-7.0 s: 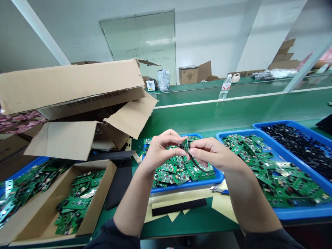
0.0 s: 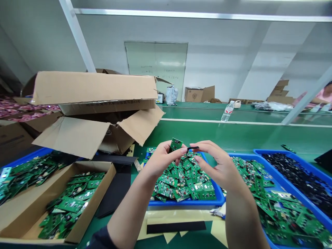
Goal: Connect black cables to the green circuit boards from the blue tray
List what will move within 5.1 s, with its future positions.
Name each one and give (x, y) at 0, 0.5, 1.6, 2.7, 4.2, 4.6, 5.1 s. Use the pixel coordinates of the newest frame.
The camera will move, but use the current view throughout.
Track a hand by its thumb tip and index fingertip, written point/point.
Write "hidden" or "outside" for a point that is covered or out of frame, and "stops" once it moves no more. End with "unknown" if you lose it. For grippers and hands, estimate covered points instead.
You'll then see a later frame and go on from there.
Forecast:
green circuit board: (175, 147) (177, 149) (181, 149) (183, 158) stops
left hand: (188, 150)/(184, 154) (191, 153)/(183, 158) (194, 151)/(189, 152) (186, 152)/(198, 146) (189, 148)/(191, 161) (189, 147)/(194, 156) (191, 148)/(197, 157)
right hand: (197, 156)/(190, 148) (197, 155)/(190, 149) (193, 150)/(193, 150) (194, 155)/(192, 160) (194, 153)/(193, 159) (194, 152)/(193, 157) (198, 151)/(196, 154)

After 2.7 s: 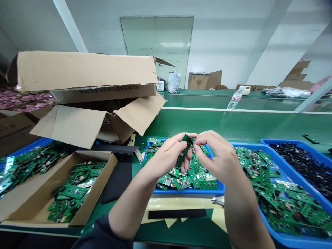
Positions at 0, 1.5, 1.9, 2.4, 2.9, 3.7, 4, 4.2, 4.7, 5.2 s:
thin black cable strip: (192, 141) (192, 141) (191, 139) (193, 139) (198, 139) (201, 130) (198, 129) (195, 131) (196, 131) (200, 142)
green circuit board: (184, 150) (185, 150) (185, 149) (187, 150) (189, 151) (193, 140) (193, 139) (190, 138) stops
left hand: (188, 143)/(202, 137) (192, 139)/(193, 153) (192, 138)/(197, 148) (194, 139)/(201, 148) (198, 142)/(192, 162) (194, 142)/(189, 159) (194, 141)/(188, 157) (192, 140)/(187, 156) (193, 145)/(201, 145) (193, 144)/(196, 130)
right hand: (197, 146)/(195, 153) (197, 145)/(196, 151) (197, 144)/(196, 148) (202, 142)/(200, 145) (203, 140)/(194, 131) (201, 140)/(199, 144) (200, 139)/(197, 145) (197, 140)/(192, 144) (198, 139)/(192, 138) (204, 144)/(200, 154)

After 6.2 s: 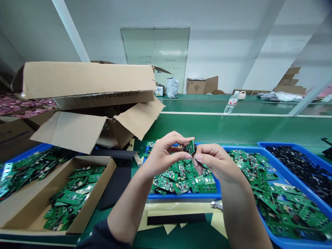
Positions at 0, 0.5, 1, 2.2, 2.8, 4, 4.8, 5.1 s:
thin black cable strip: (198, 160) (196, 149) (194, 142) (197, 141) (201, 144) (203, 143) (199, 148) (198, 150)
green circuit board: (189, 148) (191, 150) (191, 147) (189, 152) (192, 155) (193, 147) (189, 144) (190, 145)
left hand: (193, 158)/(195, 142) (193, 161)/(199, 146) (192, 156)/(198, 141) (191, 154)/(198, 143) (194, 158)/(200, 150) (196, 154)/(198, 143) (193, 151)/(195, 136) (193, 152)/(197, 139)
right hand: (192, 158)/(201, 169) (194, 153)/(200, 159) (197, 144)/(202, 151) (203, 140)/(198, 143) (209, 143)/(202, 143) (207, 146)/(204, 152) (202, 149)/(202, 156) (199, 152)/(201, 157)

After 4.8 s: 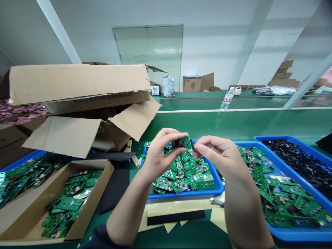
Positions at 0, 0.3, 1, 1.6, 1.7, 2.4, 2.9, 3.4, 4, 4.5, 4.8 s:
thin black cable strip: (193, 147) (193, 149) (190, 144) (189, 141) (189, 141) (187, 135) (190, 138) (188, 137) (196, 145) (196, 146) hidden
green circuit board: (183, 144) (184, 145) (186, 143) (187, 142) (187, 142) (180, 148) (186, 151) (183, 150) (187, 159) (188, 162) (192, 153)
left hand: (187, 151)/(189, 136) (188, 151)/(191, 138) (190, 151)/(189, 139) (192, 150)/(190, 142) (192, 151)/(190, 143) (186, 141)/(189, 141) (189, 145)/(194, 141) (189, 142)/(192, 143) (189, 151)/(196, 158) (193, 154)/(198, 158) (195, 145)/(204, 152)
right hand: (196, 148)/(196, 155) (193, 151)/(195, 156) (191, 146)/(191, 149) (191, 144)/(190, 148) (191, 144)/(191, 148) (196, 140)/(193, 146) (193, 143)/(191, 146) (191, 139)/(193, 142) (194, 152)/(189, 145) (198, 151)/(193, 152) (202, 140)/(199, 147)

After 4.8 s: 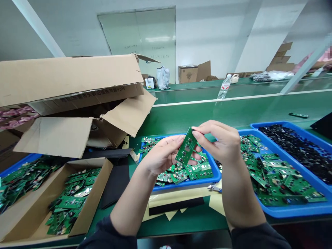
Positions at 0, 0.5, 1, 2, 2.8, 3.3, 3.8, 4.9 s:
wide band of black strips: (176, 205) (176, 205) (176, 205) (152, 213) (149, 216) (151, 215) (149, 212) (145, 212)
left hand: (188, 138)/(198, 144) (201, 164)/(202, 153) (185, 176)/(183, 169) (154, 213)/(155, 208) (153, 211)/(155, 215) (152, 212)/(153, 222) (152, 213)/(147, 224) (149, 213)/(145, 224)
right hand: (196, 132)/(193, 139) (239, 137)/(238, 140) (241, 137)/(244, 136) (157, 212)/(158, 211) (151, 212)/(151, 217) (152, 211)/(152, 216) (152, 208)/(151, 212) (150, 206)/(152, 210)

